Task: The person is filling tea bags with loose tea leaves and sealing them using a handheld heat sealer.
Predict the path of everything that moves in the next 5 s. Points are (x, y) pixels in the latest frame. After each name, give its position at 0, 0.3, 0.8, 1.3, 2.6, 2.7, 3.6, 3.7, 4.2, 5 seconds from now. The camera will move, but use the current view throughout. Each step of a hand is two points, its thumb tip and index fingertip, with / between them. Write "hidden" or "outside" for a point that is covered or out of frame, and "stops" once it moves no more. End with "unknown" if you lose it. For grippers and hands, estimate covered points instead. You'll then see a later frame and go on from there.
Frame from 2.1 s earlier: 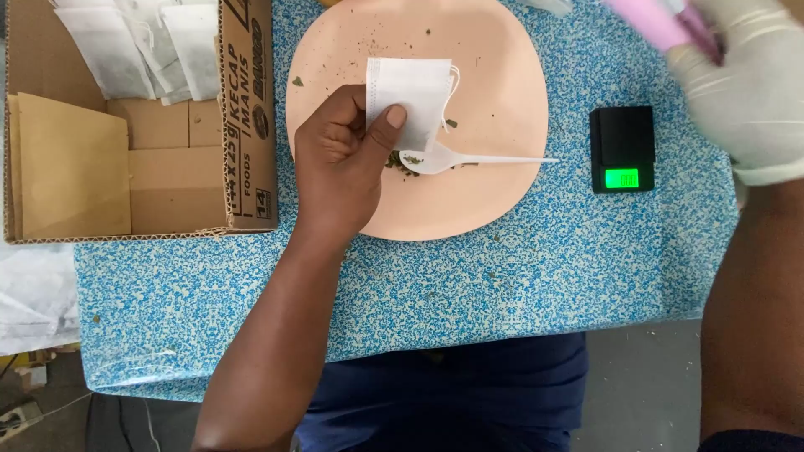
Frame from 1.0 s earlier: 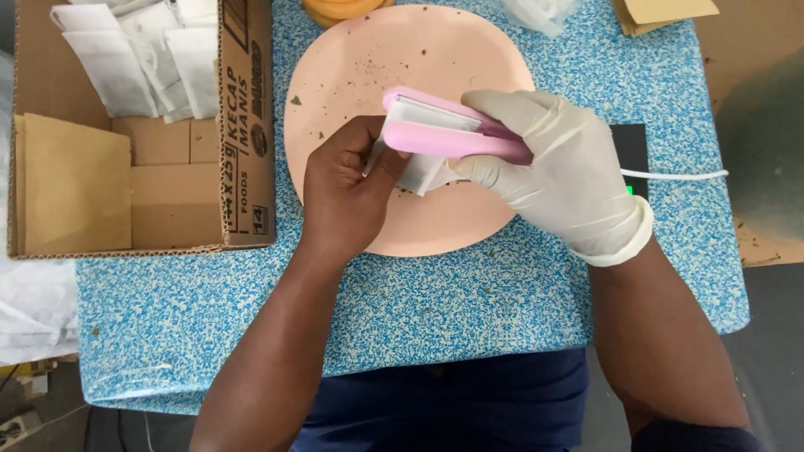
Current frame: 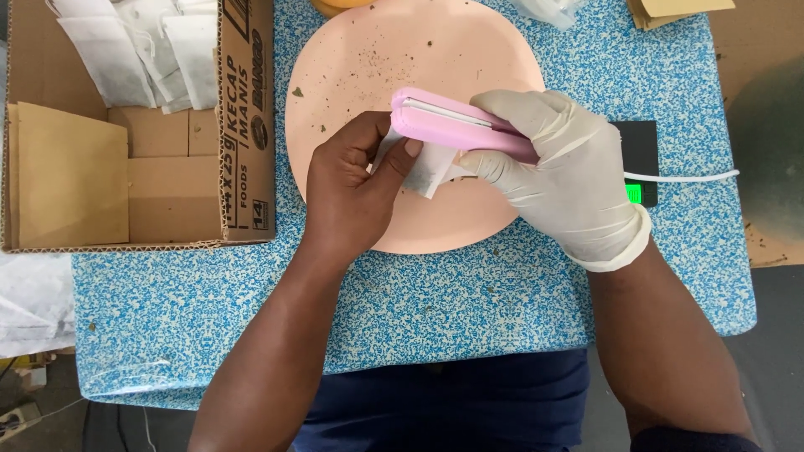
white filled tea bag: (421, 159) (422, 160) (424, 162) (423, 159) (422, 156) (422, 156) (423, 156) (422, 156) (423, 156) (420, 139)
pink handheld heat sealer: (467, 127) (468, 125) (469, 127) (469, 130) (466, 130) (466, 130) (467, 130) (467, 131) (468, 130) (518, 85)
right hand: (454, 157)/(477, 111) (454, 157)/(476, 107) (455, 155)/(480, 112) (455, 154)/(484, 114) (455, 151)/(489, 114) (455, 150)/(489, 112) (455, 151)/(491, 116) (456, 152)/(490, 113) (456, 152)/(492, 113) (513, 128)/(542, 49)

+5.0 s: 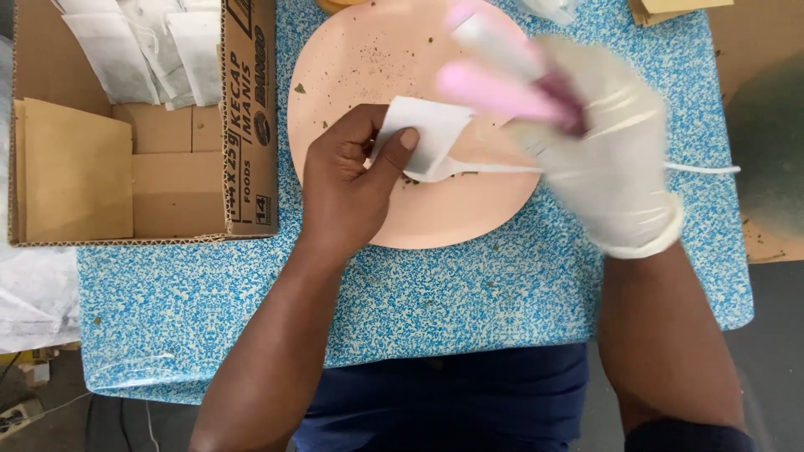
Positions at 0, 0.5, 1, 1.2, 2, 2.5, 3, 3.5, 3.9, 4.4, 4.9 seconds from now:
white filled tea bag: (421, 136) (371, 208) (353, 241) (351, 242) (343, 247) stops
pink handheld heat sealer: (515, 82) (644, 57) (645, 75) stops
brown paper pouch: (687, 6) (687, 6) (687, 6) (686, 6) (551, 42) (408, 81) (403, 110) (383, 64) (386, 54) (390, 53) (385, 50)
left hand: (409, 136)/(414, 127) (359, 207)/(362, 193) (344, 242)/(339, 230) (343, 240)/(335, 233) (388, 195)/(372, 148) (404, 105)/(385, 43) (425, 134)/(408, 84) (428, 142)/(424, 109) (416, 150)/(428, 109) (405, 157)/(425, 115) (405, 156)/(425, 118)
right hand: (512, 126)/(540, 50) (623, 87)/(650, 39) (668, 45)/(681, 28) (702, 17)/(707, 23) unknown

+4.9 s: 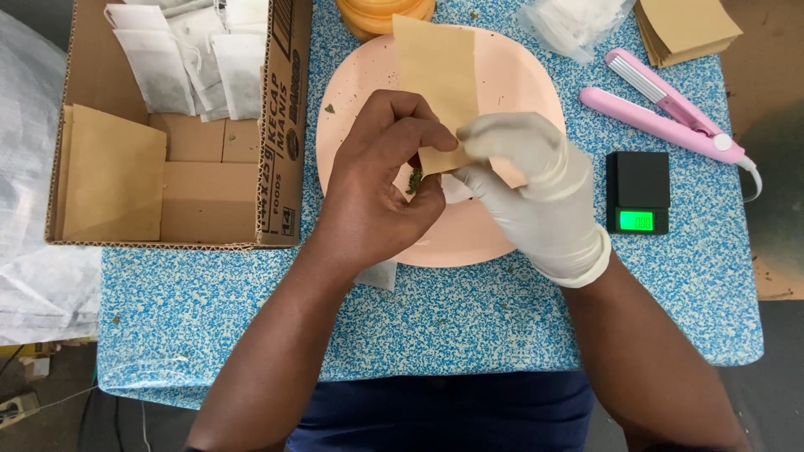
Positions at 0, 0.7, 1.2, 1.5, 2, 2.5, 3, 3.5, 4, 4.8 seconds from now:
brown paper pouch: (437, 88) (413, 88) (433, 106) (426, 126) (443, 147) (444, 146) (449, 148) (457, 173) (437, 162) (435, 171)
left hand: (431, 177)/(456, 144) (420, 160)/(420, 124) (431, 157)/(442, 126) (394, 132)/(411, 129) (401, 134)/(427, 119) (392, 128)/(429, 107) (371, 138)/(421, 98) (432, 193)/(464, 104) (427, 187)/(440, 98) (419, 191)/(445, 104)
right hand: (458, 165)/(471, 156) (475, 150)/(447, 138) (481, 143)/(482, 157) (449, 160)/(479, 172) (487, 153)/(500, 179) (469, 155)/(478, 165) (440, 173)/(459, 112) (468, 140)/(494, 82) (464, 156)/(484, 172) (462, 179)/(458, 197)

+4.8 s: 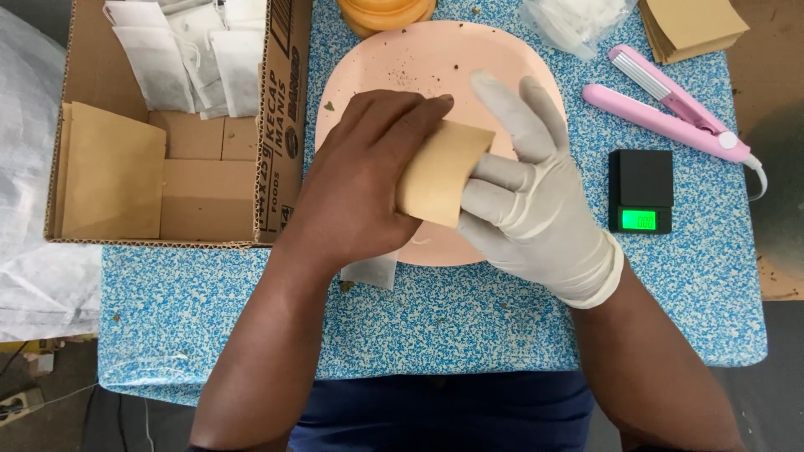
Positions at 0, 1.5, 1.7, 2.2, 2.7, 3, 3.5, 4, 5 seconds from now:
white filled tea bag: (371, 269) (371, 269) (371, 269) (371, 269) (371, 269) (371, 269) (371, 269) (347, 270) (557, 147)
brown paper pouch: (435, 169) (438, 128) (451, 154) (445, 186) (443, 189) (403, 150) (364, 130) (375, 137) (442, 156)
left hand: (419, 190)/(445, 102) (305, 119)/(361, 38) (402, 157)/(441, 78) (421, 204)/(465, 116) (426, 204)/(458, 130) (405, 166)/(407, 84) (384, 145)/(346, 53) (385, 157)/(357, 63) (449, 190)/(443, 103)
right hand: (462, 178)/(458, 197) (465, 163)/(435, 153) (461, 182)/(436, 183) (469, 193)/(451, 213) (472, 188)/(462, 207) (501, 184)/(493, 174) (375, 227)/(382, 199) (379, 224)/(381, 219) (648, 159)/(644, 143)

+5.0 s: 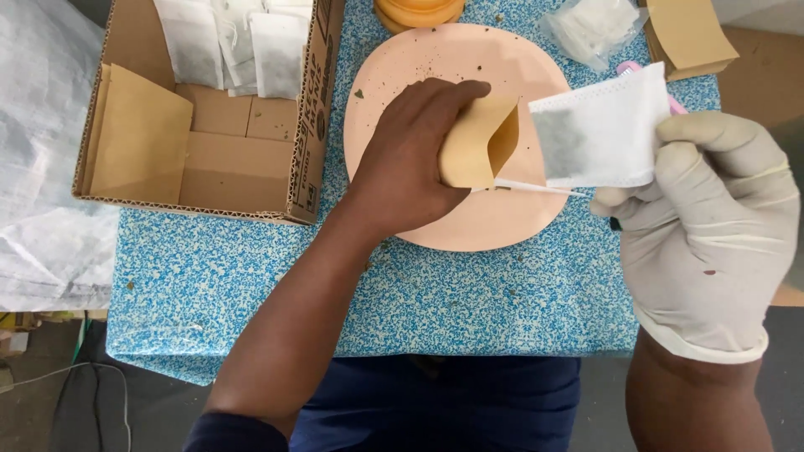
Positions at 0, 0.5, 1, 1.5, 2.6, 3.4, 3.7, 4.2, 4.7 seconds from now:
white filled tea bag: (599, 129) (568, 132) (567, 121) (553, 122) (552, 140) (525, 207) (530, 212) (520, 225) (520, 237)
brown paper pouch: (475, 142) (470, 135) (478, 141) (479, 136) (484, 152) (481, 199) (477, 211) (473, 218) (476, 229)
left hand: (476, 175)/(483, 92) (484, 170)/(478, 81) (486, 169)/(479, 81) (485, 171)/(477, 76) (477, 197)/(496, 102) (476, 235)/(523, 160) (477, 245)/(532, 190) (470, 248)/(526, 202) (474, 260)/(517, 223)
right hand: (670, 149)/(666, 135) (637, 141)/(628, 130) (635, 136)/(626, 118) (610, 146)/(602, 127) (577, 159)/(561, 157) (553, 197)/(531, 194) (557, 187)/(536, 187) (542, 216)/(522, 214) (532, 211)/(526, 219)

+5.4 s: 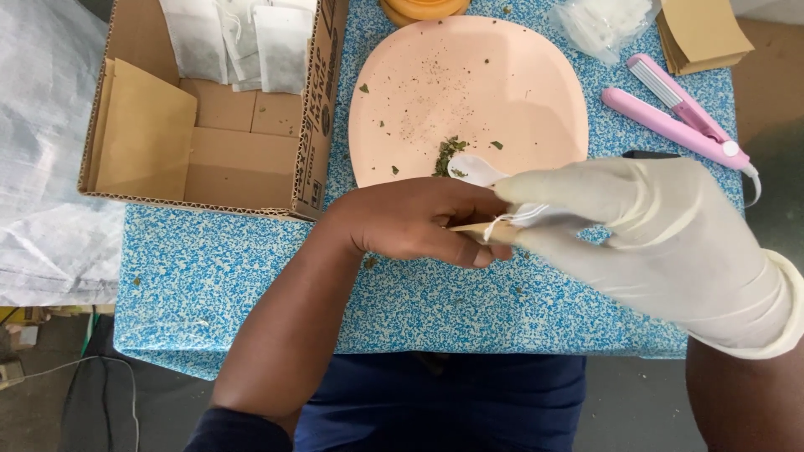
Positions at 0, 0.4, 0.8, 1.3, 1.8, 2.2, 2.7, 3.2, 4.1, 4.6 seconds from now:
white filled tea bag: (540, 217) (638, 113) (565, 129) (541, 149) stops
brown paper pouch: (487, 232) (511, 133) (492, 138) (485, 139) (485, 144) (484, 143) (485, 143) (482, 141) (486, 142) (489, 150)
left hand: (485, 261)/(517, 240) (502, 149)/(478, 48) (477, 155)/(493, 60) (462, 163)/(486, 75) (468, 165)/(486, 84) (466, 171)/(486, 83) (472, 176)/(487, 86) (476, 175)/(485, 84) (471, 176)/(486, 85) (467, 183)/(492, 90)
right hand: (525, 224)/(501, 187) (584, 129)/(633, 45) (538, 129)/(566, 72) (552, 119)/(551, 107) (557, 113)/(553, 103) (547, 111)/(555, 109) (555, 111)/(549, 118) (560, 116)/(547, 115) (586, 120)/(574, 83) (556, 128)/(555, 109)

